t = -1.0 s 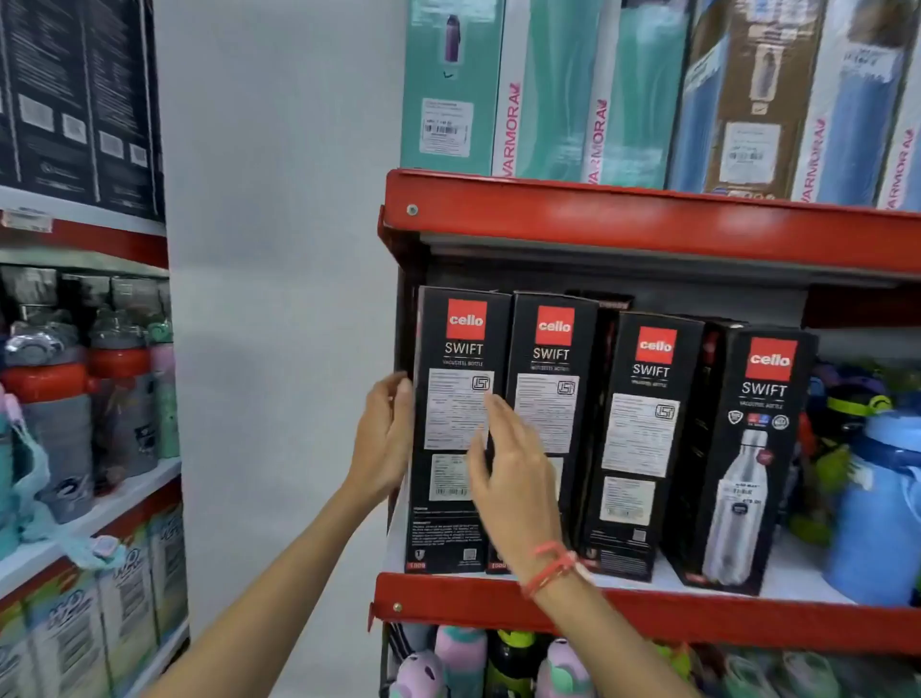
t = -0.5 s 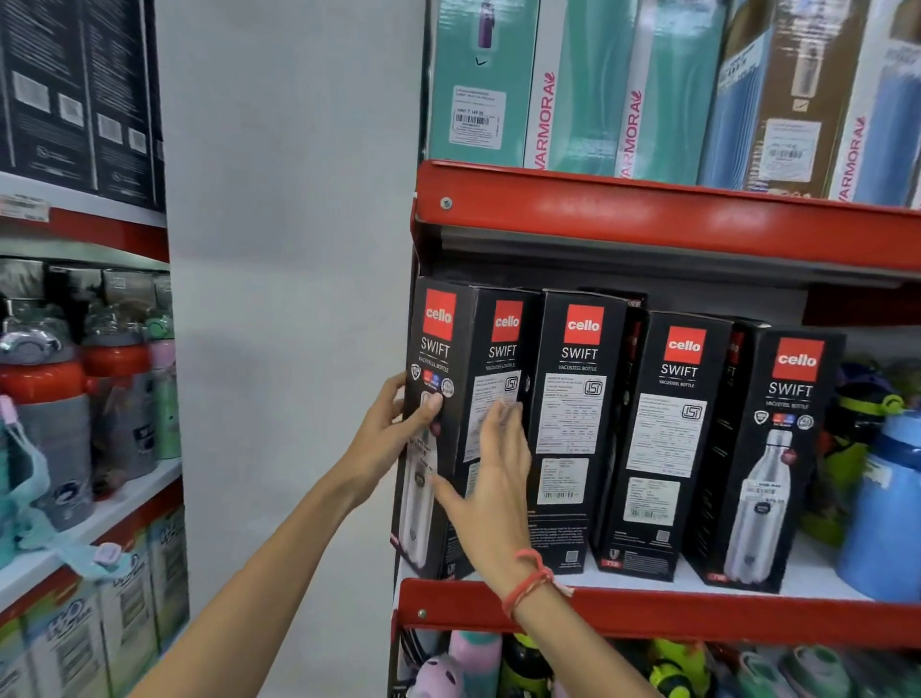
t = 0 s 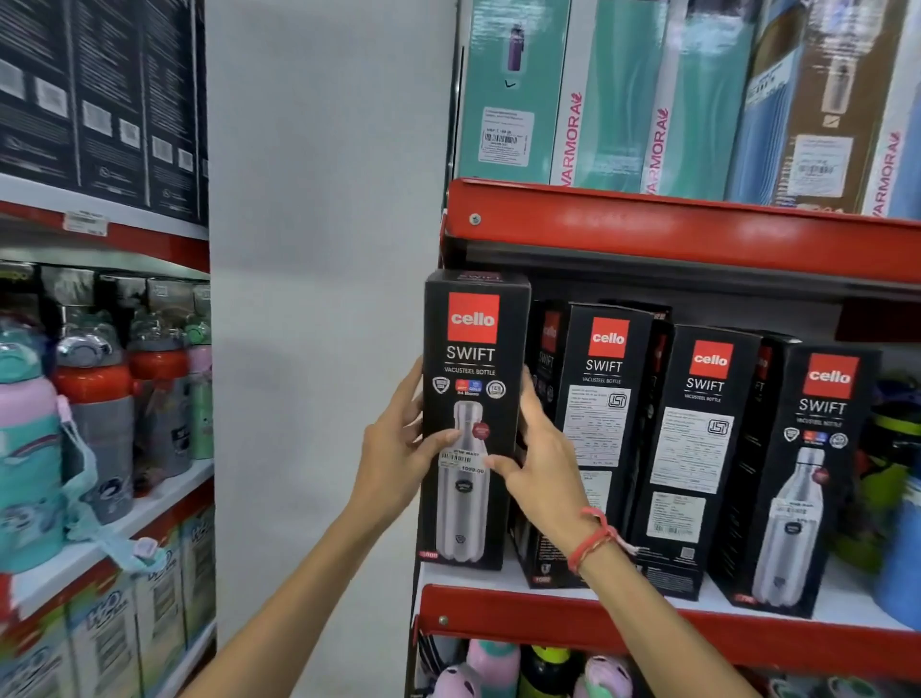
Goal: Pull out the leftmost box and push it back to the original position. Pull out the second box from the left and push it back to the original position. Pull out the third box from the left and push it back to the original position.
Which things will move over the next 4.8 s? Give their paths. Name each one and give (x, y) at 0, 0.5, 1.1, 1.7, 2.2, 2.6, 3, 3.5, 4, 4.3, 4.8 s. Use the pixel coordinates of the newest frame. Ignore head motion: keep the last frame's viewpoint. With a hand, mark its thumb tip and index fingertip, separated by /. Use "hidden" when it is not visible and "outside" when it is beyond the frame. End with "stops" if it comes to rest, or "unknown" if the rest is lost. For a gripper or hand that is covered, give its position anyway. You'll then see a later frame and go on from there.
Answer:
black Cello Swift bottle box: (471, 420) (483, 441) stops
black Cello Swift bottle box: (590, 439) (590, 439) (604, 444) (644, 456) (612, 449) (602, 446) stops
black Cello Swift bottle box: (691, 458) (691, 458) (691, 458) (691, 458) (691, 458) (691, 458) (718, 456) (771, 456) (724, 434) (702, 455) (699, 458)
left hand: (452, 432)/(421, 355) (467, 440)/(438, 366) (493, 429)/(466, 371) (652, 513)/(582, 373) (622, 480)/(563, 377) (610, 464)/(554, 380) (651, 464)/(638, 378) (780, 523)/(713, 390) (730, 476)/(676, 371) (698, 492)/(656, 386) (645, 420)/(638, 381)
right hand: (485, 462)/(521, 359) (498, 459)/(537, 373) (554, 442)/(661, 375) (679, 491)/(730, 349) (631, 455)/(672, 345) (668, 410)/(716, 366) (675, 441)/(809, 373) (828, 486)/(899, 341) (745, 445)/(787, 334) (719, 451)/(756, 356) (712, 380)/(724, 326)

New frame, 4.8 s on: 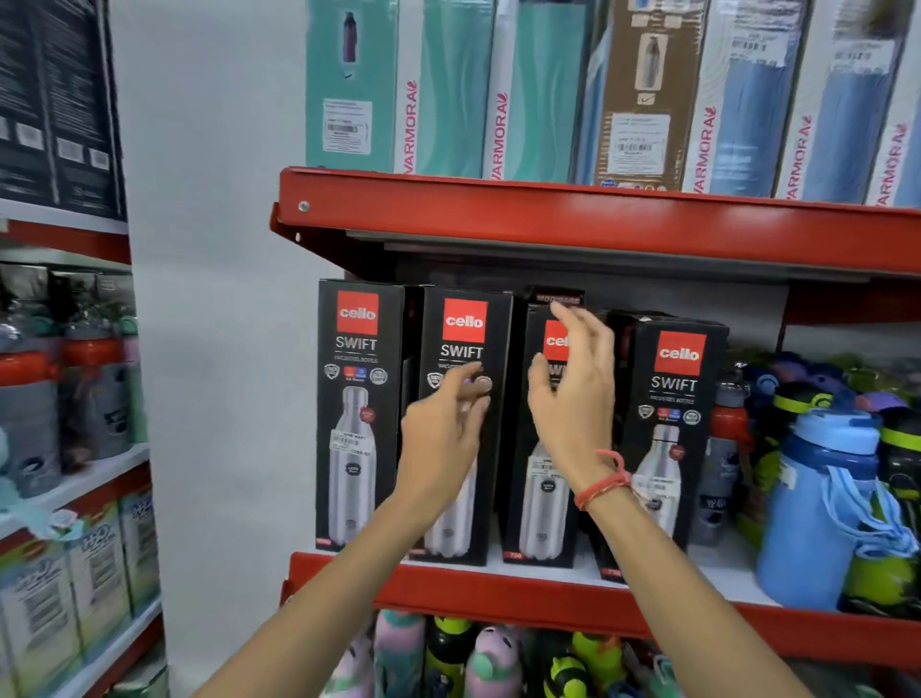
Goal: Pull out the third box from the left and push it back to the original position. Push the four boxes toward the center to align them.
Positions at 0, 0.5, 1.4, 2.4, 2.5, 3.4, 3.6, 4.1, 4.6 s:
black Cello Swift bottle box: (548, 435) (548, 435) (548, 435) (548, 435) (548, 435) (564, 441) stops
left hand: (482, 396)/(479, 359) (300, 459)/(312, 419) (376, 489)/(395, 459) (400, 489)/(443, 490) (418, 492)/(447, 509) (527, 503)/(513, 482) (533, 506)/(519, 482) (684, 510)/(621, 471) (636, 498)/(602, 491)
right hand: (544, 357)/(555, 304) (331, 476)/(391, 424) (478, 480)/(486, 454) (496, 499)/(503, 463) (524, 492)/(521, 464) (606, 513)/(606, 472) (606, 518)/(604, 477) (700, 496)/(710, 470) (737, 519)/(719, 472)

